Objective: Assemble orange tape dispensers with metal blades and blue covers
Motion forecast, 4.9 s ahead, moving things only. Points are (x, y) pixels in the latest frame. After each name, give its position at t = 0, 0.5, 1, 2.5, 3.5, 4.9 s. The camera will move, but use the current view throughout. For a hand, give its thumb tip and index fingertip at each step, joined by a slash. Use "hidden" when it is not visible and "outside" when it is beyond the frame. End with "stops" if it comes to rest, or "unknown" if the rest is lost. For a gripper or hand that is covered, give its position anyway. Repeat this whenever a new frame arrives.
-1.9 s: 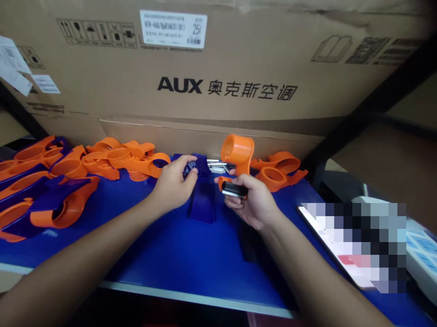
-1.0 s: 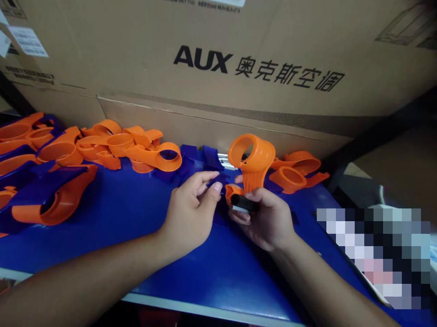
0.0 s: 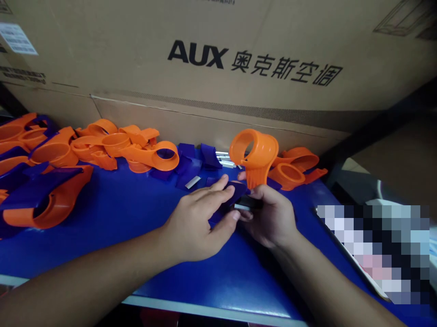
orange tape dispenser body with black roller: (254, 165) (253, 166) (241, 174) (264, 159) (261, 157) (252, 140)
small blue plastic clip: (232, 193) (228, 198) (226, 212) (242, 183) hidden hidden
blue dispenser cover: hidden hidden hidden (216, 194) (202, 165) (218, 176)
left hand: (234, 213)/(239, 189) (235, 209)/(237, 183) (235, 218)/(233, 204) (229, 208)/(213, 188) (200, 170)/(198, 165) (222, 171)/(224, 193)
right hand: (248, 194)/(243, 177) (244, 196)/(243, 178) (251, 175)/(235, 184) (269, 157)/(262, 170) (265, 157)/(245, 161) (289, 167)/(275, 163)

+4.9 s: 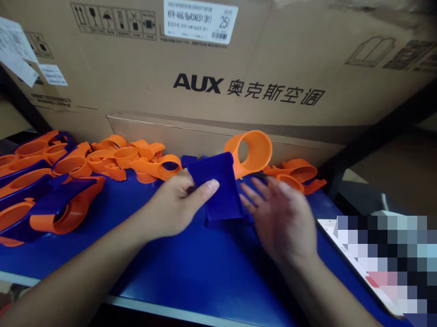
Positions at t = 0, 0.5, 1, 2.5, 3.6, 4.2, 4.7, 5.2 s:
orange tape dispenser body with black roller: (244, 156) (241, 297) (244, 243) (251, 222) (245, 217) (262, 215) (272, 241) (285, 280)
blue dispenser cover: (217, 186) hidden hidden (218, 210) (224, 214) (228, 220) hidden hidden
right hand: (280, 179)/(269, 175) (234, 309)/(217, 209) (234, 200)/(224, 184) (284, 195)/(257, 179) (246, 210)/(240, 181) (285, 218)/(260, 171) unknown

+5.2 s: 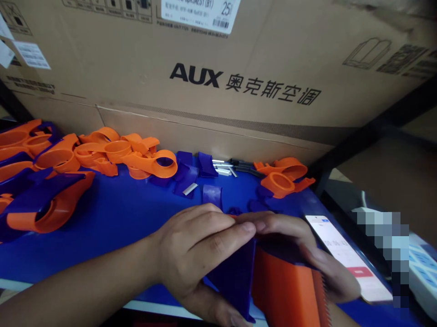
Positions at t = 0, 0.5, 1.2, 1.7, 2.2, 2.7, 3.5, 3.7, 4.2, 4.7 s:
orange tape dispenser body with black roller: (288, 289) (265, 246) (263, 226) (269, 223) (261, 225) (148, 219) (51, 215) stops
blue dispenser cover: (236, 277) (226, 246) (234, 229) (239, 222) (240, 212) (158, 208) (45, 193) stops
orange tape dispenser body: (155, 164) (155, 164) (155, 164) (155, 164) (155, 164) (155, 164) (155, 164) (156, 164) (163, 143) (266, 219)
left hand: outside/(255, 224) (253, 283)/(243, 202) (244, 253)/(234, 192) (243, 247)/(247, 190) (242, 241)/(231, 187) (170, 242)/(170, 214) (145, 179)/(150, 150) (145, 166)/(152, 148) (157, 161)/(150, 152) unknown
right hand: (309, 248)/(258, 230) (256, 272)/(269, 199) (264, 235)/(255, 185) (261, 228)/(252, 185) (272, 187)/(248, 182) (256, 183)/(248, 169) (236, 192)/(234, 176) (238, 191)/(234, 178) (242, 203)/(265, 175) (247, 211)/(261, 183)

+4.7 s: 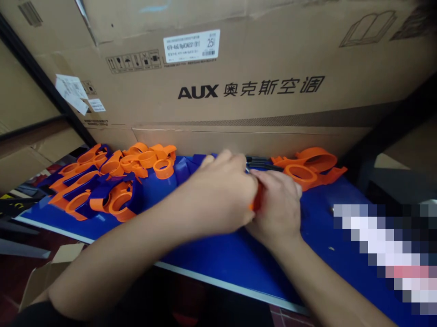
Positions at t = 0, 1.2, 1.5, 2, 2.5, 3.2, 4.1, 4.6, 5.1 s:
orange tape dispenser body: (257, 198) (216, 189) (194, 191) (195, 203) (209, 203) (211, 201) (220, 186) (224, 180) (226, 176)
serrated metal blade: hidden (192, 161) (180, 155) (196, 158) (207, 171) (207, 168) (209, 170) stops
right hand: (244, 195)/(249, 169) (220, 183)/(216, 180) (195, 187)/(195, 166) (194, 194)/(203, 166) (216, 180)/(213, 162) (217, 182)/(216, 160) (218, 177)/(231, 150) (220, 177)/(235, 148) (219, 177)/(237, 145)

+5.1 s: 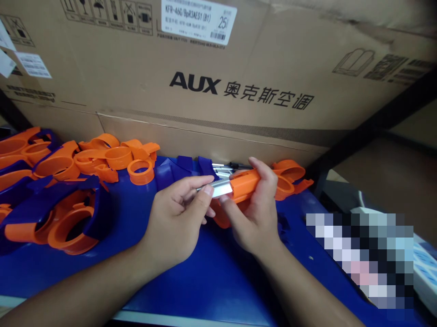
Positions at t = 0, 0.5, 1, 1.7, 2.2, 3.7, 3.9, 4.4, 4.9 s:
orange tape dispenser body: (236, 194) (229, 204) (231, 203) (226, 205) (227, 205) (221, 214) (221, 213) stops
serrated metal blade: (218, 188) (212, 185) (216, 186) (202, 195) (220, 189) (222, 201) (219, 203) (220, 208) (218, 199)
left hand: (212, 184)/(215, 177) (208, 180)/(209, 175) (220, 194)/(221, 174) (212, 197)/(209, 195) (214, 196)/(221, 181) (217, 196)/(219, 193) (215, 201)/(219, 201) (213, 203)/(218, 205) (210, 203)/(220, 203)
right hand: (222, 193)/(249, 156) (224, 193)/(240, 159) (222, 192)/(241, 160) (219, 193)/(235, 161) (218, 196)/(236, 162) (216, 203)/(223, 166) stops

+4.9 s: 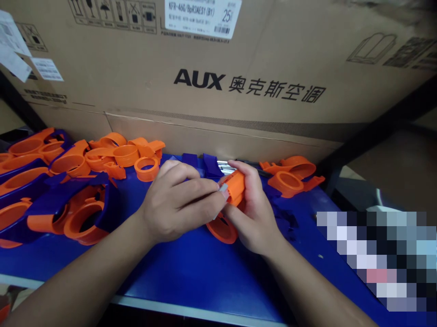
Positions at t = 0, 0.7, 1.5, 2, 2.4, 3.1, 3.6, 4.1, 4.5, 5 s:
orange tape dispenser body: (227, 205) (233, 200) (230, 201) (232, 200) (233, 201) (229, 203) (227, 206) (226, 208) (224, 207) (235, 199)
serrated metal blade: (223, 193) (224, 202) (224, 201) (225, 201) (226, 201) (225, 204) (221, 212) (221, 215) (220, 209) (226, 186)
left hand: (215, 197)/(224, 197) (216, 201)/(226, 194) (216, 200)/(224, 193) (215, 201)/(225, 194) (221, 208)/(233, 191) (215, 199)/(226, 192) (216, 203)/(229, 198) (216, 207)/(228, 200) (211, 197)/(220, 197) (217, 190)/(235, 180)
right hand: (220, 198)/(227, 162) (223, 196)/(240, 159) (221, 197)/(237, 162) (222, 192)/(242, 164) (221, 190)/(241, 163) (220, 193)/(237, 165) (221, 200)/(233, 167) (218, 201)/(234, 170) (221, 191)/(231, 167) (227, 191)/(249, 159)

